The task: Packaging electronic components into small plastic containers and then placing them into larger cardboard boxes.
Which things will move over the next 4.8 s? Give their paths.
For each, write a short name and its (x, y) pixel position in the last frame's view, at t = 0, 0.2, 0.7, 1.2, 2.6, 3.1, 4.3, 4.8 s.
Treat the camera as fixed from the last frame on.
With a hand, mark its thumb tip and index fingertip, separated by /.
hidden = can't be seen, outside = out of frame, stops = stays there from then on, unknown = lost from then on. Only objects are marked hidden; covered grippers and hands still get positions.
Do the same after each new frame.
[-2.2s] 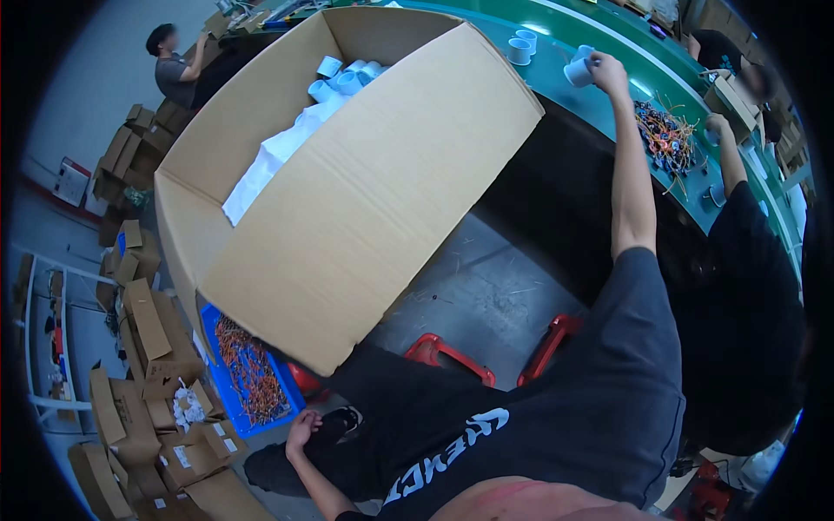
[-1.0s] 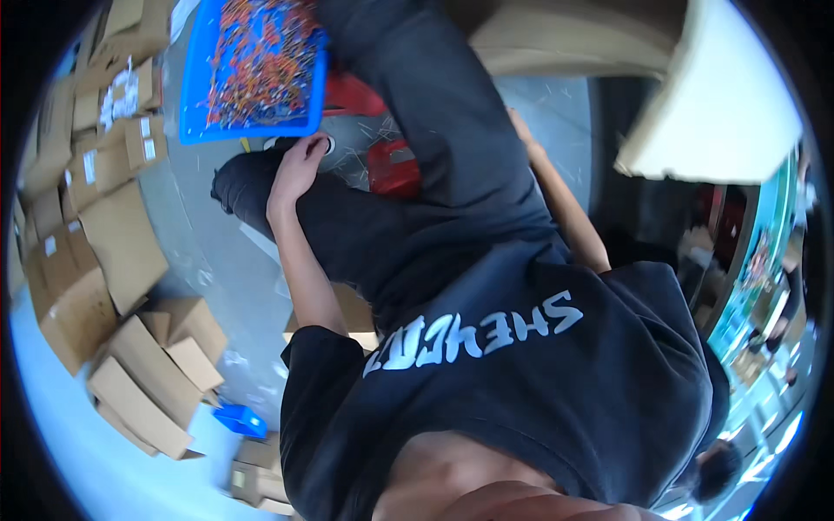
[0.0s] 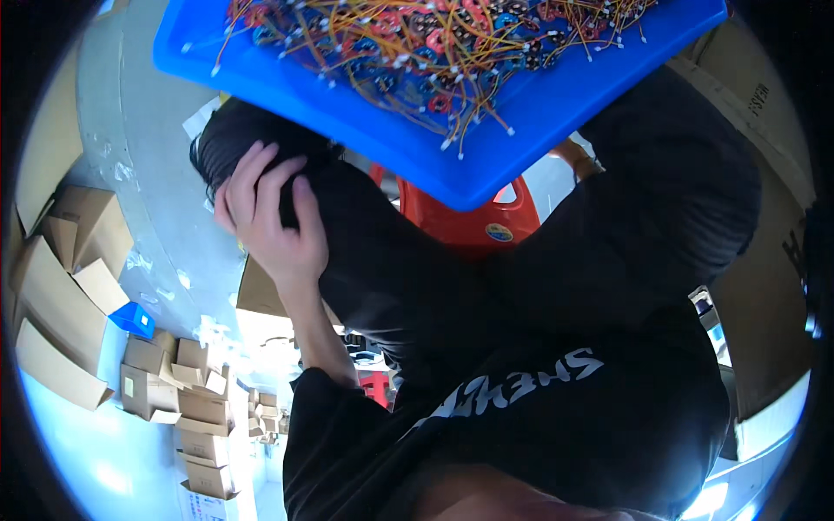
left hand: (309, 170)/(306, 152) (301, 177)/(302, 162) (287, 200)/(283, 191) (293, 206)/(291, 196) (332, 162)/(330, 155) (357, 139)/(357, 133) (241, 201)/(225, 186) (267, 300)/(253, 264)

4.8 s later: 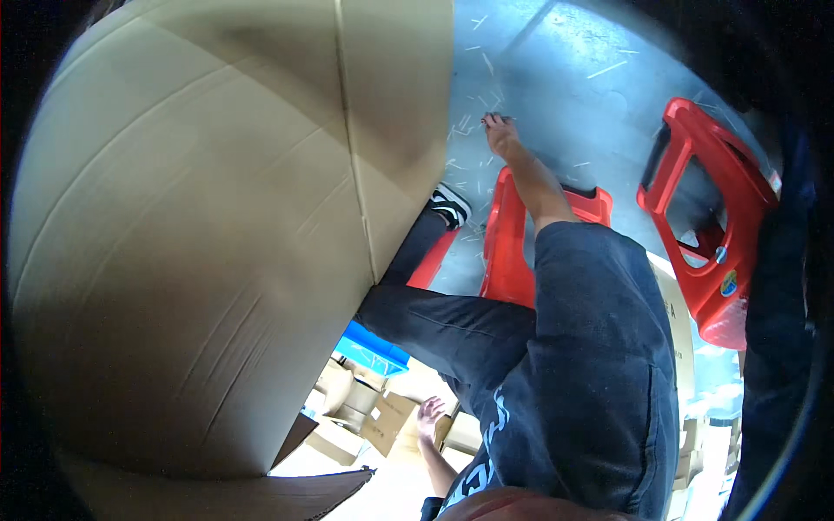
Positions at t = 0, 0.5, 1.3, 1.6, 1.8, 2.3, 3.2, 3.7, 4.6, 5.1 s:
small cardboard box of wired circuit boards: hidden hidden hidden hidden hidden (341, 432) (371, 423) (402, 438) (471, 428) (475, 426)
left hand: (428, 410)/(433, 401) (422, 414)/(428, 408) (435, 420)/(429, 413) (425, 386)/(429, 374) (433, 356)/(427, 348) (415, 371)/(392, 363) (389, 394)/(386, 385) (430, 460)/(433, 433) (492, 448)/(506, 418) (521, 477)/(509, 425)
right hand: (486, 134)/(485, 126) (492, 139)/(492, 131) (484, 147)/(483, 138) (485, 173)/(487, 155) (496, 161)/(493, 149) (428, 370)/(405, 346) (354, 431)/(352, 421) (392, 404)/(384, 389) (452, 388)/(454, 358) (473, 385)/(474, 341)

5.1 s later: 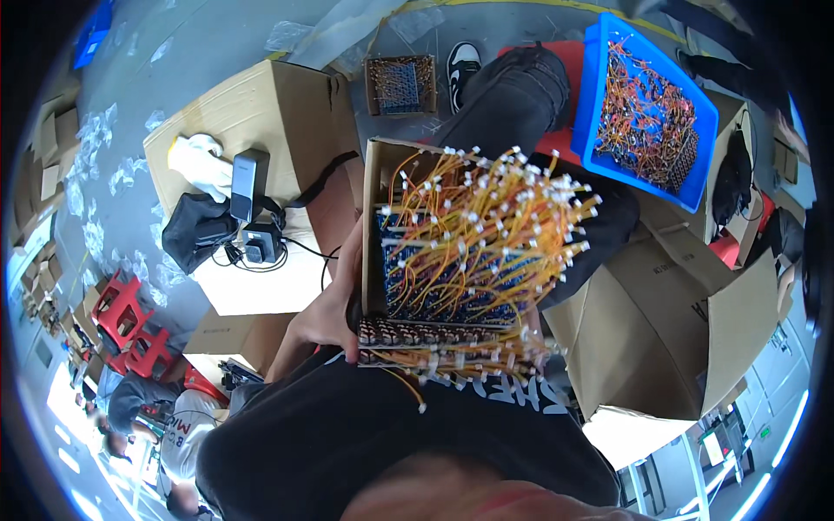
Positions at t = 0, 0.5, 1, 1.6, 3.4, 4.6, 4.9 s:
small cardboard box of wired circuit boards: (456, 254) (462, 245) (379, 86) (375, 10) (402, 27) stops
left hand: (352, 358)/(364, 216) (386, 329)/(366, 223) (293, 126)/(279, 94) (345, 14)/(340, 12) (484, 105)/(466, 50) (498, 95)/(497, 57) (514, 151)/(518, 143)
right hand: (507, 325)/(503, 276) (493, 326)/(512, 255) (453, 148)/(460, 76) (406, 33)/(409, 19) (472, 150)/(470, 146) (487, 144)/(494, 139) (631, 162)/(640, 163)

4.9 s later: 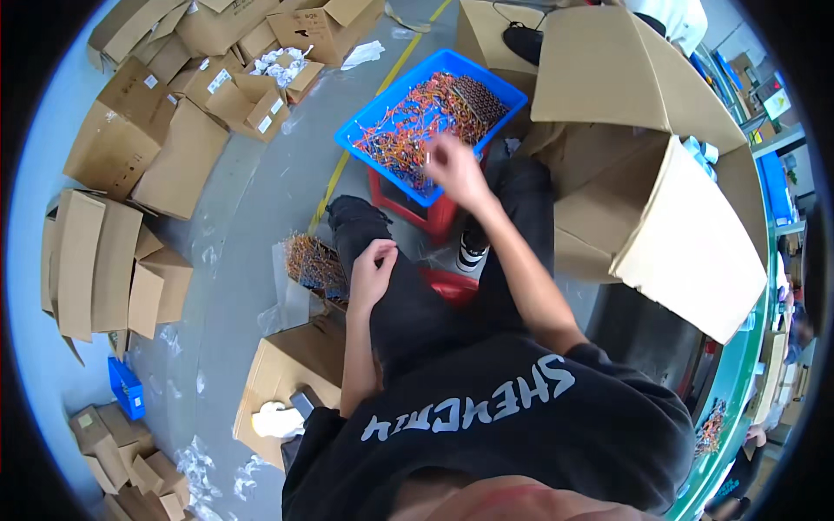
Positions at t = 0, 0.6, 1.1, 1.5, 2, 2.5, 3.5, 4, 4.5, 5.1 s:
second bunch of light blue plastic cups: hidden hidden (703, 240) (704, 245) (703, 241) (674, 216) (427, 114) stops
round coil component with orange wires: hidden hidden hidden hidden hidden hidden (420, 166) (428, 154) (431, 152) (411, 146)
left hand: (395, 249)/(394, 243) (381, 244)/(383, 241) (357, 231)/(352, 216) (362, 212)/(358, 204) (372, 215)/(368, 207) (375, 216)/(375, 207) (372, 214)/(374, 206) (367, 194)/(368, 189) (410, 169)/(409, 161) (415, 158)/(410, 148)
right hand: (431, 166)/(433, 159) (723, 272)/(719, 259) (714, 250)/(717, 247) (706, 242)/(708, 236) (711, 236)/(708, 234) (676, 210)/(678, 185) (420, 172)/(423, 161) (426, 134)/(423, 135) (431, 125)/(431, 124) (410, 121)/(405, 123)

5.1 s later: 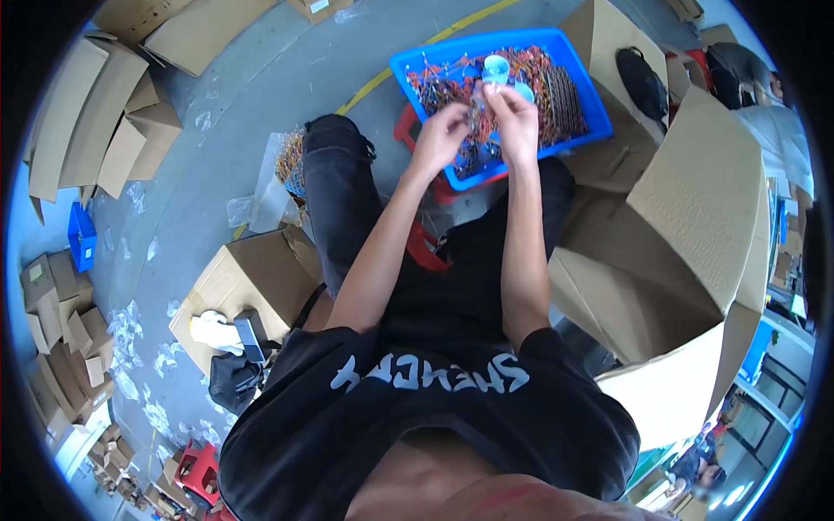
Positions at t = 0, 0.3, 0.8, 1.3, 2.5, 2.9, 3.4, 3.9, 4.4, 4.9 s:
light blue plastic cup: (482, 95) (482, 95) (482, 95) (482, 95) (367, 109) (421, 61) (380, 59) (359, 62) (330, 67) (410, 95)
round coil component with orange wires: (473, 115) (481, 118) (468, 93) (507, 133) (440, 150) (419, 162) (393, 178) (369, 194) (535, 136) (466, 168)
left hand: (469, 127)/(469, 114) (469, 119)/(471, 111) (474, 101)/(476, 87) (504, 137)/(504, 120) (381, 105)/(370, 88) (402, 45)/(411, 39) (402, 64)/(395, 50) (294, 39)/(290, 38) (302, 61)/(321, 45) (369, 96)/(416, 73)
right hand: (489, 92)/(481, 89) (500, 107)/(495, 102) (497, 131)/(505, 124) (518, 128)/(503, 120) (453, 128)/(445, 133) (344, 301)/(322, 297) (255, 267)/(250, 233) (339, 242)/(358, 215) (511, 141)/(520, 125) (455, 176)/(437, 150)

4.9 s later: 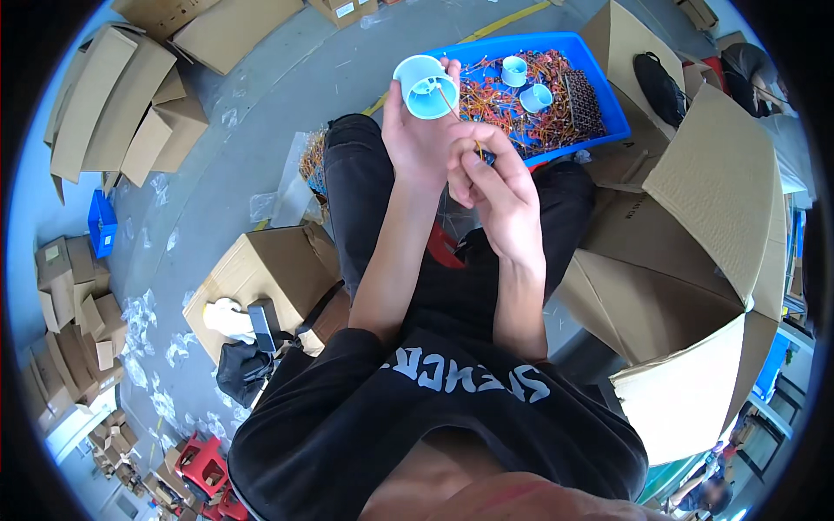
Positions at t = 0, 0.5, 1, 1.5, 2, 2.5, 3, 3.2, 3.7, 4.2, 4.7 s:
light blue plastic cup: (426, 86) (459, 105) (462, 107) (447, 113) (443, 106) (438, 109) (439, 105) (437, 105) (434, 106) (438, 105) (440, 103)
round coil component with orange wires: (478, 148) (484, 140) (499, 135) (471, 129) (465, 114) (446, 109) (452, 111) (451, 109) (449, 111) (450, 110) (466, 113)
left hand: (387, 86)/(432, 65) (413, 87)/(460, 70) (432, 86)/(458, 74) (420, 91)/(441, 81) (415, 88)/(440, 74) (425, 94)/(450, 85) (422, 88)/(450, 78) (420, 85)/(444, 78) (413, 88)/(438, 80) (420, 92)/(444, 80) (413, 85)/(442, 69)
right hand: (468, 156)/(450, 131) (472, 140)/(464, 127) (475, 141)/(499, 127) (466, 134)/(481, 123) (461, 118)/(472, 105) (445, 123)/(462, 107) (450, 122)/(469, 119) (450, 122)/(468, 118) (450, 122)/(466, 114) (451, 120)/(461, 106) (457, 119)/(467, 105)

